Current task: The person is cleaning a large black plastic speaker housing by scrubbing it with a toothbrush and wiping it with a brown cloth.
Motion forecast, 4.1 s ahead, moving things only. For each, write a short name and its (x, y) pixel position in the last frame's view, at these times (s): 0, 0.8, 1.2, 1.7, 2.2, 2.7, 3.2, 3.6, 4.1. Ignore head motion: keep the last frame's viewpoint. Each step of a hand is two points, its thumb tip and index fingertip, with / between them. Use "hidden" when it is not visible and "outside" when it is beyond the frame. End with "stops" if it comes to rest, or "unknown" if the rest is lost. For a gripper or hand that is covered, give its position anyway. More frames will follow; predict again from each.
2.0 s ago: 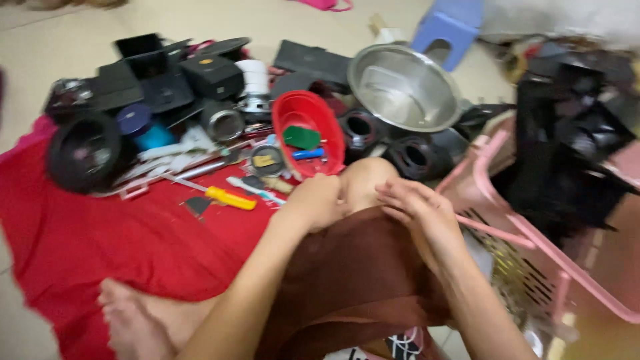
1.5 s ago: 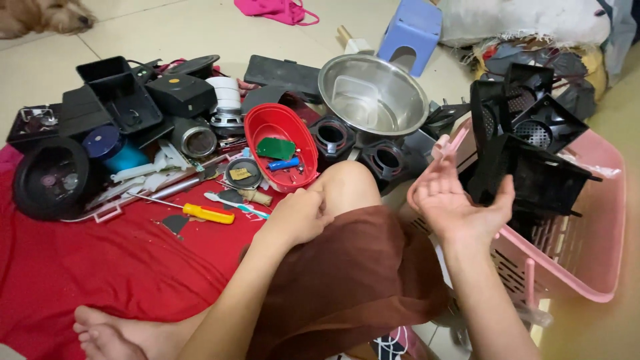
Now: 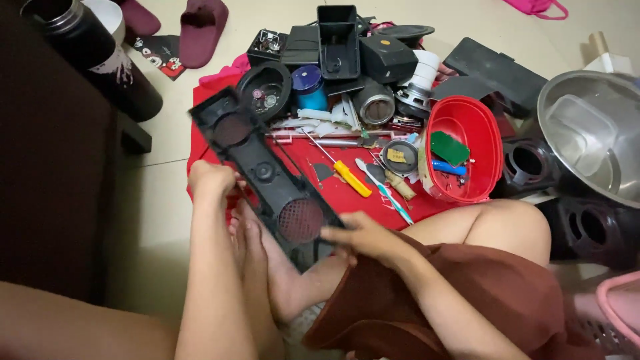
long black plastic speaker housing panel: (264, 174) (278, 184) (278, 184) (278, 184) (278, 184) (278, 184) (278, 184) (277, 183) (268, 189)
white and teal toothbrush: (385, 192) (385, 192) (385, 192) (385, 192) (385, 192) (385, 192) (377, 190) (385, 186) (404, 167)
brown cloth: (450, 300) (450, 300) (438, 292) (455, 292) (485, 311) (470, 303) (436, 297) stops
left hand: (236, 176)/(233, 176) (205, 200)/(203, 197) (182, 210)/(185, 207) (210, 255)/(201, 244) (209, 271)/(222, 273) (241, 221)/(235, 229) (264, 218)/(240, 225) (283, 203)/(279, 215) (322, 193)/(322, 204)
right hand: (323, 235)/(330, 242) (331, 233)/(330, 237) (333, 243)/(343, 249) (351, 249)/(359, 244) (361, 274)/(373, 271) (349, 277)/(357, 276) (390, 201)/(395, 195) (397, 200)/(400, 198) (409, 195)/(423, 179)

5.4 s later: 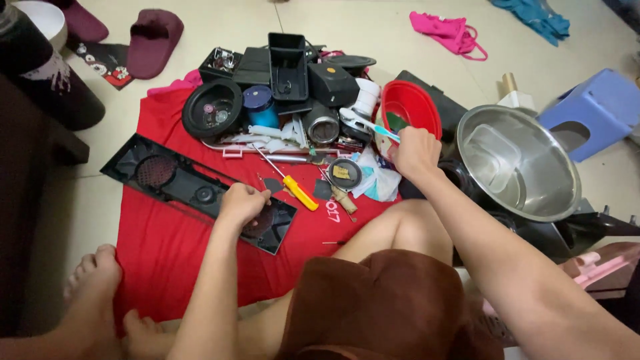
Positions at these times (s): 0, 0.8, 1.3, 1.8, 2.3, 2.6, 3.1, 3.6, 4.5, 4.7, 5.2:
long black plastic speaker housing panel: (203, 195) (198, 194) (198, 194) (198, 194) (198, 194) (198, 194) (198, 194) (198, 194) (192, 209) (196, 215) (194, 217)
white and teal toothbrush: (378, 129) (458, 155) (490, 167) (518, 178) (320, 165) (255, 203) (244, 221) (245, 227) (234, 226) (247, 215) (242, 221)
red oval plastic container: (409, 115) (386, 122) stops
left hand: (267, 199)/(265, 206) (403, 208)/(402, 209) (425, 221)/(418, 224) (424, 217)/(420, 218) (219, 220)/(219, 231) (208, 224)/(215, 236) (209, 223)/(215, 234) (214, 225)/(217, 232) (205, 227)/(205, 236) (208, 231)/(206, 239) (207, 235)/(205, 243)
right hand: (397, 151)/(403, 150) (455, 173)/(458, 167) (495, 182)/(497, 180) (519, 183)/(519, 192) (334, 188)/(331, 176) (273, 211)/(270, 205) (265, 235)/(262, 229) (264, 236)/(260, 231) (257, 234)/(257, 224) (274, 216)/(276, 210) (264, 225)/(269, 223)

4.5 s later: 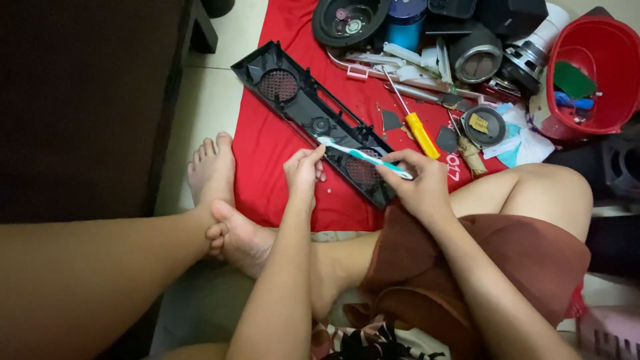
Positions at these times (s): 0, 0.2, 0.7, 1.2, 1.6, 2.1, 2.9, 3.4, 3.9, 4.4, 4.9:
long black plastic speaker housing panel: (319, 125) (321, 132) (319, 135) (316, 135) (315, 135) (316, 135) (309, 133) (313, 137) stops
white and teal toothbrush: (362, 156) (379, 148) (373, 153) (355, 153) (322, 125) (347, 167) (342, 128) (323, 128) (346, 151) (329, 144) (315, 138)
left hand: (323, 147)/(321, 156) (324, 152)/(320, 160) (322, 157)/(319, 164) (322, 159)/(320, 162) (322, 159)/(323, 161) (323, 159)/(323, 160) (318, 157)/(317, 159) stops
right hand: (380, 172)/(384, 161) (406, 158)/(409, 152) (392, 165)/(397, 164) (368, 162)/(373, 159) (333, 136)/(341, 133) (357, 181)/(367, 178) (345, 128)/(357, 128) (331, 134)/(342, 132) (356, 164)/(358, 154) (338, 154)/(339, 149) (324, 151)/(323, 142)

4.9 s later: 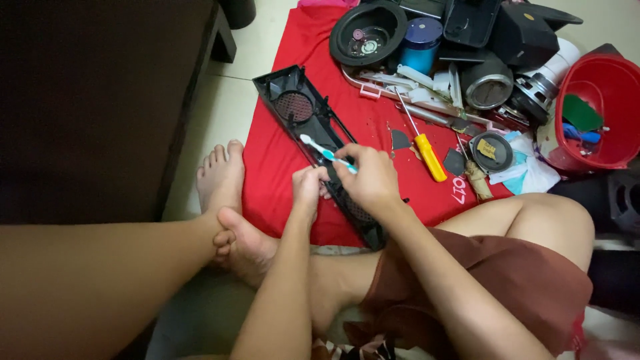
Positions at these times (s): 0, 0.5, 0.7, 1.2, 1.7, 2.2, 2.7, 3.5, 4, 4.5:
long black plastic speaker housing panel: (322, 155) (320, 153) (322, 154) (327, 153) (329, 154) (330, 154) (333, 156) stops
white and teal toothbrush: (329, 154) (322, 144) (335, 148) (346, 142) (363, 150) (386, 189) (379, 211) (400, 210) (397, 223) (415, 216)
right hand: (337, 167)/(336, 159) (329, 157)/(329, 149) (344, 160)/(344, 155) (357, 154)/(356, 150) (373, 160)/(371, 154) (398, 204)/(398, 195) (393, 227)/(391, 219) (413, 229)/(414, 222) (412, 241)/(412, 236) (430, 234)/(429, 228)

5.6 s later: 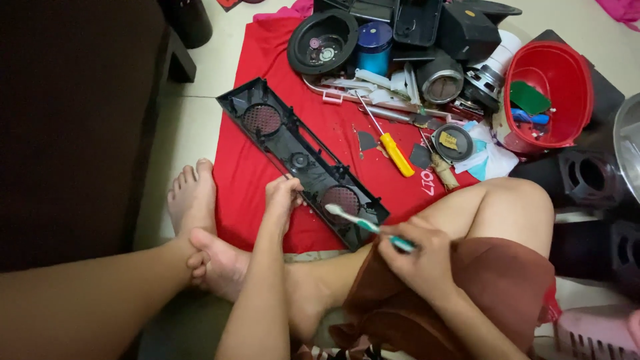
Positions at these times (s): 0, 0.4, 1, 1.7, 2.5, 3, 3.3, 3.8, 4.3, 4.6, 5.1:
long black plastic speaker housing panel: (299, 161) (300, 160) (297, 161) (297, 162) (286, 136) stops
white and teal toothbrush: (367, 225) (366, 228) (366, 226) (382, 210) (372, 198) (376, 201) (392, 192) (389, 207) (401, 191) (388, 207) (391, 199)
left hand: (301, 186)/(300, 183) (297, 185)/(298, 184) (301, 187)/(299, 184) (300, 187)/(299, 184) (285, 162)/(278, 163) stops
right hand: (384, 241)/(381, 235) (381, 245)/(380, 235) (381, 238)/(379, 233) (398, 224)/(398, 218) (388, 204)/(398, 203) (387, 208)/(400, 202) (402, 191)/(428, 202) (395, 196)/(424, 208) (415, 184)/(439, 200) (393, 199)/(421, 210) (408, 181)/(426, 201)

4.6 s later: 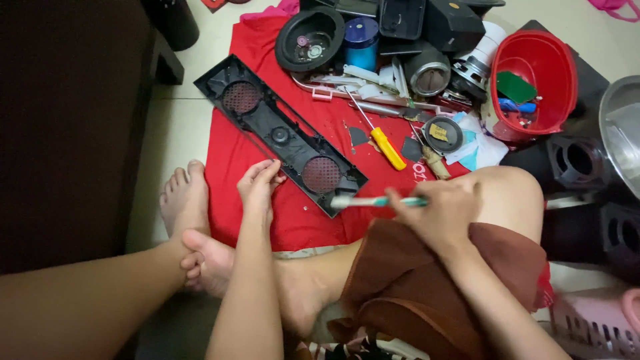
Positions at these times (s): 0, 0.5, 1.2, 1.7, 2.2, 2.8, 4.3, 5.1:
white and teal toothbrush: (381, 202) (384, 194) (403, 178) (403, 178) (389, 184) (390, 183) (387, 184) (377, 200)
right hand: (386, 194)/(414, 204) (401, 176)/(419, 195) (432, 172)/(439, 187) (433, 169)/(437, 187) (417, 173)/(422, 187) (416, 170)/(424, 188) (417, 173)/(424, 192) (401, 180)/(413, 199)

